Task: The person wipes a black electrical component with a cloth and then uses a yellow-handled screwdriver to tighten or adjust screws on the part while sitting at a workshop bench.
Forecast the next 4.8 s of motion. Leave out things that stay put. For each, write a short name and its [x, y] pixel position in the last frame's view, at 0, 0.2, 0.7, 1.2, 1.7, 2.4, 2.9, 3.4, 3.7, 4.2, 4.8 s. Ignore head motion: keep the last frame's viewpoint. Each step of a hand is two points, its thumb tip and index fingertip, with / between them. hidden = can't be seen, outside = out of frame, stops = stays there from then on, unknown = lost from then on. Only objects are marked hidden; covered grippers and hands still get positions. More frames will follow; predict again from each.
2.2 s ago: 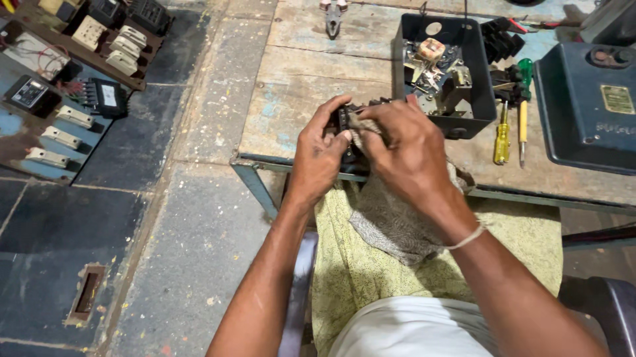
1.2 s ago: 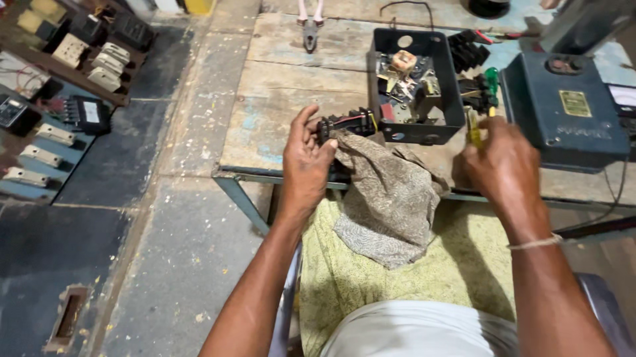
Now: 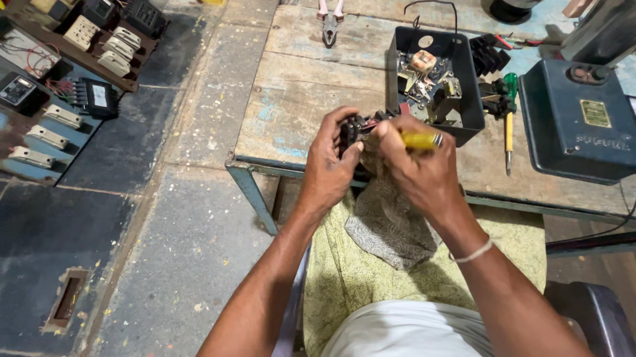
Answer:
black electrical contactor block: [360, 131] [359, 132] [368, 126] [358, 126] [371, 120] [360, 128] [370, 123] stops
yellow-handled screwdriver: [407, 140] [405, 126] [380, 178] [409, 116] [379, 172] [402, 117] [413, 147] [413, 137] [412, 148] [408, 160] [408, 159]
left hand: [358, 149]/[350, 113] [361, 144]/[359, 109] [355, 142]/[354, 103] [357, 140]/[355, 102] [355, 140]/[355, 102] [360, 142]/[360, 107] [363, 139]/[361, 102] [360, 141]/[359, 103] [360, 139]/[359, 108] stops
right hand: [382, 128]/[377, 144] [388, 114]/[377, 135] [357, 159]/[359, 151] [390, 108]/[375, 125] [352, 146]/[356, 138] [383, 105]/[374, 124] [401, 131]/[384, 130] [403, 120]/[383, 130] [403, 135]/[383, 128] [392, 146]/[377, 139] [391, 145]/[376, 143]

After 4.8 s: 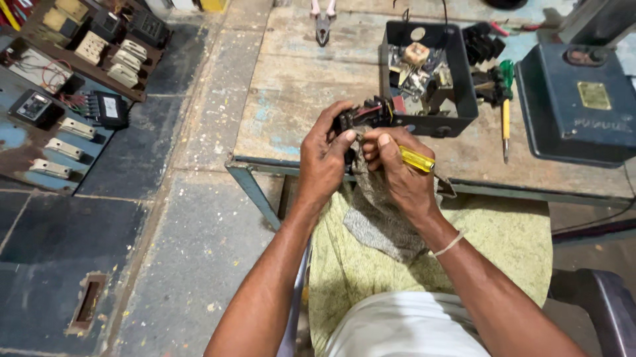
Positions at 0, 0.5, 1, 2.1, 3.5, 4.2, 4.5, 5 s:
black electrical contactor block: [362, 118] [361, 116] [363, 119] [365, 114] [348, 124] [340, 122] [344, 119] [361, 111]
grey patterned cloth: [384, 210] [385, 210] [393, 200] [386, 219] [391, 205] [388, 205] [393, 200] [385, 209]
yellow-handled screwdriver: [400, 151] [399, 140] [426, 115] [367, 149] [390, 101] [378, 107] [379, 81] [395, 129]
right hand: [383, 137]/[369, 136] [378, 125]/[365, 126] [406, 104]/[393, 126] [349, 139]/[352, 124] [370, 93]/[363, 121] [364, 97]/[354, 121] [366, 87]/[358, 112] [379, 110]/[358, 120]

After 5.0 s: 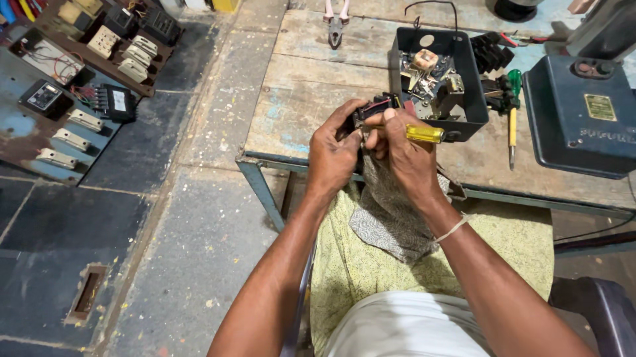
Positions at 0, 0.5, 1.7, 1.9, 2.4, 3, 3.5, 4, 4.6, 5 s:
black electrical contactor block: [372, 113] [354, 121] [375, 122] [373, 127] [390, 149] [383, 164] [382, 169] stops
grey patterned cloth: [394, 208] [397, 206] [432, 182] [486, 144] [492, 152] stops
yellow-handled screwdriver: [405, 131] [397, 113] [514, 136] [631, 77] [548, 156] [427, 174] [416, 187] [417, 185] [411, 192] [418, 180]
left hand: [360, 133]/[364, 99] [358, 134]/[363, 101] [361, 136]/[359, 99] [358, 136]/[350, 96] [366, 146]/[365, 120] [381, 169]/[373, 146] [381, 182]/[366, 140] [381, 180]/[365, 139] [380, 183]/[368, 140] [382, 184]/[373, 141]
right hand: [391, 112]/[369, 122] [377, 101]/[366, 124] [494, 109]/[493, 106] [608, 49]/[608, 35] [509, 122]/[480, 125] [404, 167]/[406, 164] [394, 178]/[395, 172] [395, 176]/[394, 171] [386, 185]/[387, 178] [394, 178]/[393, 172]

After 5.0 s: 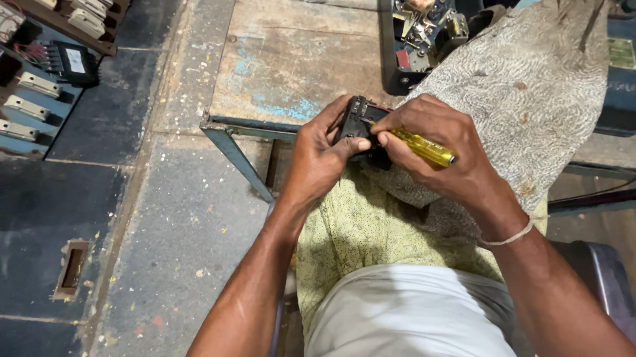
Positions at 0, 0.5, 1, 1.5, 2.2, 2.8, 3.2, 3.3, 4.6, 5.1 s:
black electrical contactor block: [366, 127] [364, 125] [367, 128] [366, 129] [365, 129] [373, 130] [374, 129] [376, 132] [379, 133] [374, 130]
yellow-handled screwdriver: [411, 141] [400, 153] [415, 135] [414, 132] [415, 140] [423, 112] [407, 98] [418, 96] [437, 104] [423, 126]
right hand: [383, 139]/[382, 132] [385, 142]/[381, 135] [389, 134]/[383, 128] [386, 129]/[380, 126] [386, 134]/[378, 126] [391, 107]/[392, 109] [385, 109]/[388, 111] [389, 107]/[391, 108] [399, 99]/[398, 104] [394, 128]/[391, 122]

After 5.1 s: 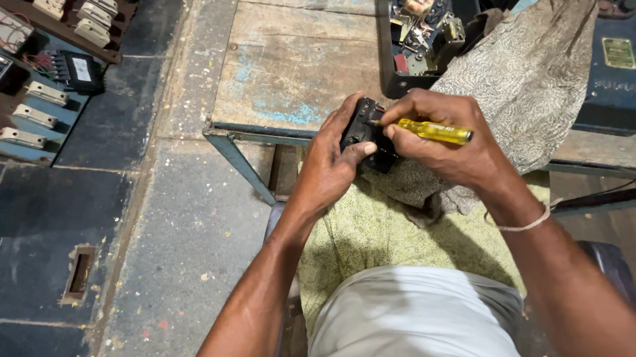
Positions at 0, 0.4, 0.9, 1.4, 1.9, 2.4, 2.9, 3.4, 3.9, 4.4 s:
yellow-handled screwdriver: [419, 129] [417, 123] [423, 122] [417, 135] [437, 131] [414, 135] [414, 137] [418, 141] [414, 149] [416, 153]
right hand: [391, 132]/[389, 126] [389, 132]/[386, 126] [393, 124]/[388, 122] [394, 130]/[388, 130] [402, 128]/[390, 120] [384, 129]/[376, 129] [389, 133]/[379, 129] stops

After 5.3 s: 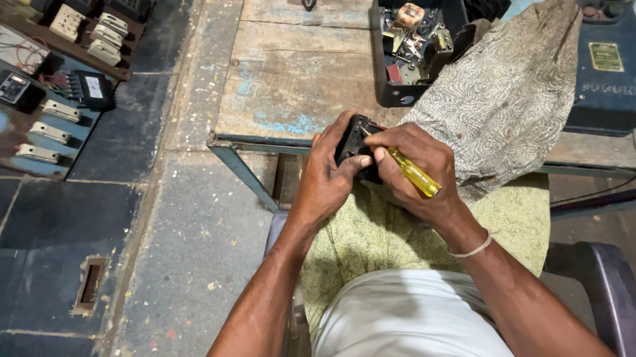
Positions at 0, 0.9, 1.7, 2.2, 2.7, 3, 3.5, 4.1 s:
black electrical contactor block: [362, 146] [337, 109] [334, 101] [332, 102] [334, 105] [333, 107] [333, 91] [240, 19]
grey patterned cloth: [497, 107] [497, 107] [497, 107] [497, 107] [497, 107] [497, 107] [482, 105] outside
yellow-handled screwdriver: [403, 164] [400, 130] [389, 140] [369, 135] [371, 141] [487, 110] [498, 114] outside
left hand: [367, 161]/[352, 112] [348, 129]/[319, 85] [329, 129]/[310, 84] [328, 126]/[308, 88] [332, 126]/[310, 85] [340, 126]/[313, 87] [339, 109]/[311, 75] [260, 37]/[189, 7]
right hand: [380, 151]/[373, 139] [384, 125]/[374, 113] [376, 132]/[367, 122] [354, 127]/[349, 114] [357, 131]/[349, 124] [450, 95]/[466, 81] [493, 108]/[494, 92] outside

